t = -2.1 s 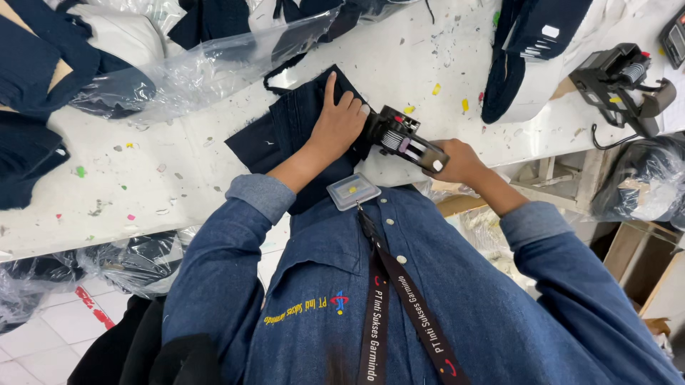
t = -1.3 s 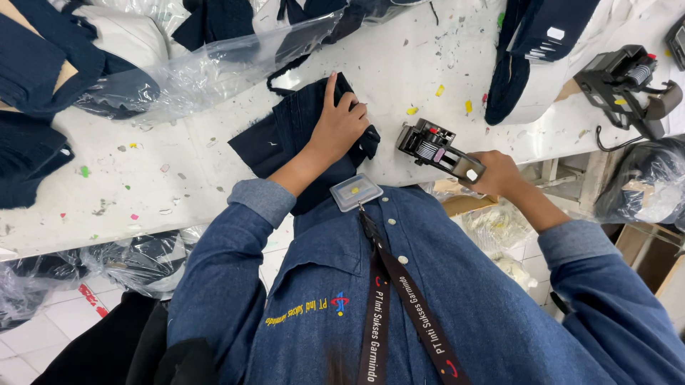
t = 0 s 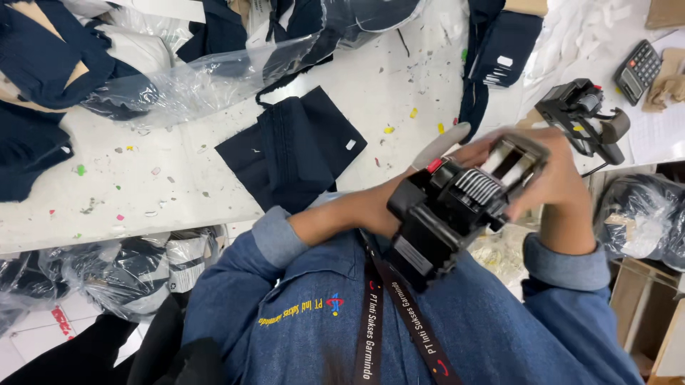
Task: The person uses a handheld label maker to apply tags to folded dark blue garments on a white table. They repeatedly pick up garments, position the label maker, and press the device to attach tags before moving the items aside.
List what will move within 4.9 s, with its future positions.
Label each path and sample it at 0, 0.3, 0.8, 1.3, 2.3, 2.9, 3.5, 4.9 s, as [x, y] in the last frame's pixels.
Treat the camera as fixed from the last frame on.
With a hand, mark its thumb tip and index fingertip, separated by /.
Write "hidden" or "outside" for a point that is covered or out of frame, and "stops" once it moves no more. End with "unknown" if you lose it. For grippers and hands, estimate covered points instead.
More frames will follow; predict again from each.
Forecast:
black handheld label gun: [460, 203] [444, 184] [406, 189] [373, 197] [384, 188] [396, 188] [397, 198] [423, 114]
navy fabric tie strip: [273, 89] [273, 89] [273, 89] [273, 89] [273, 89] [273, 89] [273, 89] [285, 111]
left hand: [444, 242]/[463, 125] [461, 243]/[452, 182] [423, 246]/[402, 218] [363, 269]/[339, 235] [386, 251]/[358, 222] [396, 257]/[372, 217] [404, 268]/[383, 201] [280, 170]/[284, 153]
right hand: [500, 222]/[472, 156] [508, 225]/[490, 203] [479, 225]/[455, 239] [418, 245]/[405, 254] [425, 228]/[419, 239] [439, 230]/[430, 246] [430, 253]/[429, 223] [387, 162]/[394, 142]

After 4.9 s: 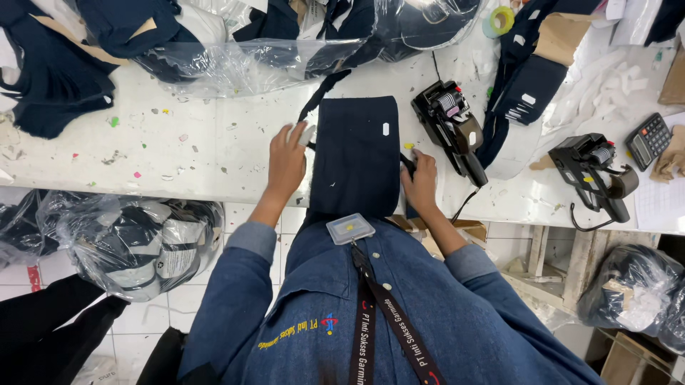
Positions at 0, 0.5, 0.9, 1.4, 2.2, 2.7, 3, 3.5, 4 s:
stack of navy fabric panels with white underside: [356, 155] [356, 155] [353, 148] [345, 141] [338, 133] [332, 142] [324, 150] [332, 153] [337, 145]
navy fabric tie strip: [318, 98] [352, 156] [343, 142] [340, 140] [333, 161] [331, 149] [324, 154] [311, 122] [311, 144]
left hand: [302, 151]/[310, 135] [325, 157]/[313, 160] [365, 176]/[326, 160] [337, 143]/[350, 127] [331, 172]/[331, 170] [311, 131]/[323, 135] [280, 107]/[286, 118] [290, 115]/[296, 128] [299, 129]/[312, 128]
right hand: [404, 167]/[414, 149] [403, 165]/[391, 164] [348, 149]/[339, 163] [353, 132]/[352, 154] [351, 134]/[351, 152] [348, 159]/[350, 154] [368, 172]/[371, 188] [321, 147]/[346, 133] [318, 157]/[329, 143]

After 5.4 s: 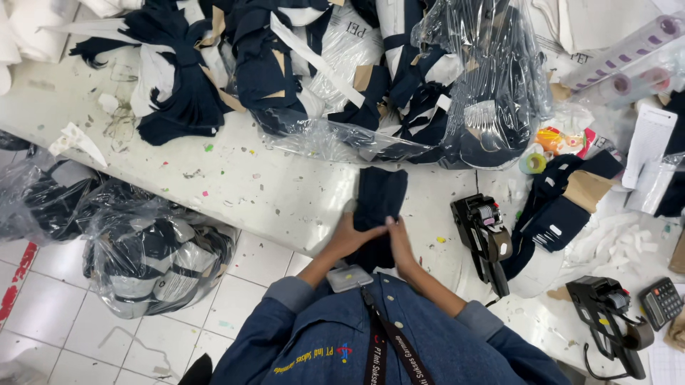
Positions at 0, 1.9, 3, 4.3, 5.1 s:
stack of navy fabric panels with white underside: [377, 214] [113, 83] stops
navy fabric tie strip: [375, 221] [121, 71] stops
bundle of long navy strips with white tie: hidden outside outside [574, 296] [574, 296]
small narrow navy fabric bundle: hidden hidden hidden [387, 202] [391, 226]
left hand: [393, 225]/[358, 201] outside [407, 227]/[409, 208] [421, 154]/[414, 153] [403, 252]/[412, 233]
right hand: [390, 214]/[399, 215] [421, 52]/outside outside [396, 235]/[410, 196] [482, 266]/[514, 265]

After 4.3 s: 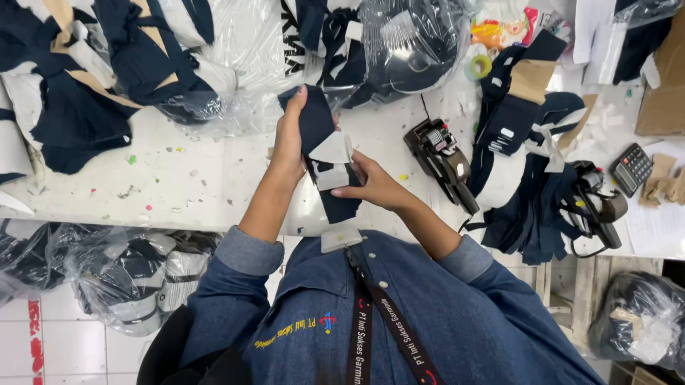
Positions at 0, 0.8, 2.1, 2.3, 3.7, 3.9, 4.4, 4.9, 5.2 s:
black handheld label gun: [440, 158] [440, 158] [445, 197] [447, 197] [400, 188] [397, 153] [447, 150] [444, 139] [443, 146]
small narrow navy fabric bundle: [323, 153] [348, 174] [383, 157] [517, 161] [549, 136] stops
stack of navy fabric panels: hidden hidden hidden hidden outside outside outside [214, 30] [326, 178]
brown paper pattern sheet: hidden hidden hidden hidden hidden hidden hidden [227, 22] [331, 172]
navy fabric tie strip with loop: hidden hidden hidden hidden hidden hidden hidden [242, 36] [331, 177]
left hand: [317, 92]/[323, 92] [363, 198]/[364, 176] [408, 178]/[405, 150] [535, 138]/[566, 134] [408, 210]/[402, 150] [368, 178]/[389, 103] outside [218, 51]/[184, 34] [314, 186]/[299, 170]
right hand: [332, 188]/[338, 141] [443, 188]/[471, 177] [443, 231]/[453, 235] [444, 225]/[455, 222] [450, 183]/[440, 170] [393, 169]/[407, 130] [433, 161]/[458, 168] [430, 159]/[462, 146] [360, 172]/[367, 152]

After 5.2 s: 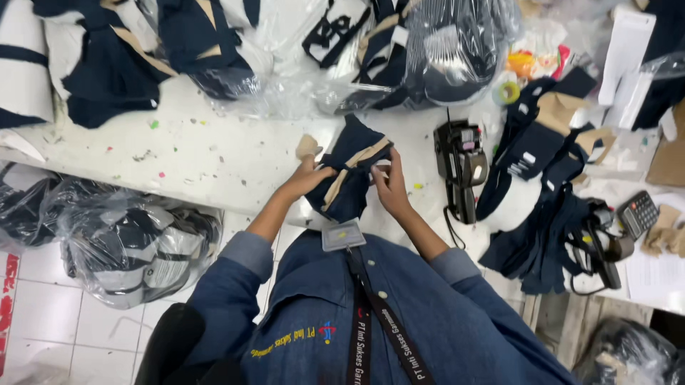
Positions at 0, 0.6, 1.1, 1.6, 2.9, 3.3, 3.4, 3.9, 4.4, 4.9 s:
stack of navy fabric panels: [349, 169] [364, 184] [361, 177] [359, 178] [348, 177] [349, 167] [359, 165] [384, 162] [399, 163] [393, 169]
brown paper pattern sheet: [353, 166] [368, 172] [367, 166] [369, 162] [330, 177] [328, 178] [350, 190] [415, 217] hidden hidden
navy fabric tie strip with loop: [351, 171] [372, 214] [357, 182] [341, 179] [389, 169] [394, 143] [400, 117] [351, 123] stops
left hand: [335, 175]/[321, 159] [360, 204]/[340, 168] [361, 201]/[337, 167] [359, 194]/[337, 168] [332, 180]/[310, 173] [327, 176]/[305, 176] [344, 207]/[329, 204] [414, 225]/[411, 218] [378, 208]/[384, 190] [360, 237]/[379, 206]
right hand: [382, 170]/[392, 152] [378, 221]/[386, 233] [363, 190]/[362, 186] [379, 182]/[403, 166] [371, 187]/[396, 174] [358, 179]/[358, 152] [380, 163]/[381, 141] [425, 205]/[417, 202] [517, 330]/[503, 334] [465, 194]/[483, 184]

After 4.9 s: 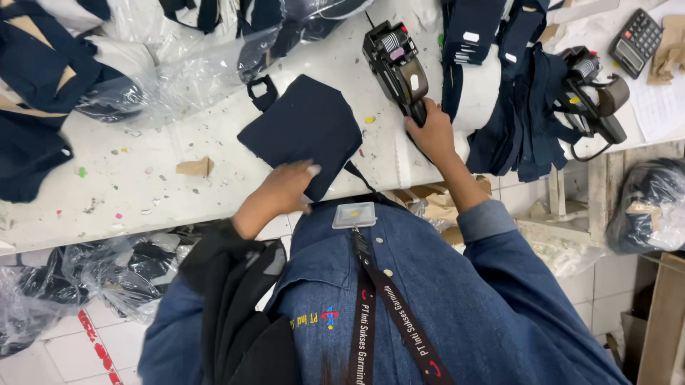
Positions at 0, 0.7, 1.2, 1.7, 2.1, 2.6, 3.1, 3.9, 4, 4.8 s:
black handheld label gun: [397, 68] [388, 147] [387, 169] [389, 156] [390, 164] [382, 149] [383, 152] [387, 152] stops
stack of navy fabric panels: [303, 134] [296, 129] [302, 124] [297, 114] [296, 120] [292, 117] [289, 115] [291, 115] [293, 117] [293, 120]
left hand: [303, 215]/[312, 174] [320, 113]/[324, 114] [329, 107]/[326, 109] [322, 106]/[324, 103] [316, 113]/[325, 100] [314, 116]/[320, 103] [313, 120]/[322, 108] [311, 116]/[321, 107] stops
right hand: [406, 119]/[423, 99] [392, 176]/[401, 171] [403, 190]/[411, 179] [395, 179]/[400, 169] [403, 188]/[411, 175] [389, 174]/[400, 167] [394, 179]/[400, 169] [392, 175]/[397, 163] [399, 178]/[406, 166] [400, 180]/[408, 168]

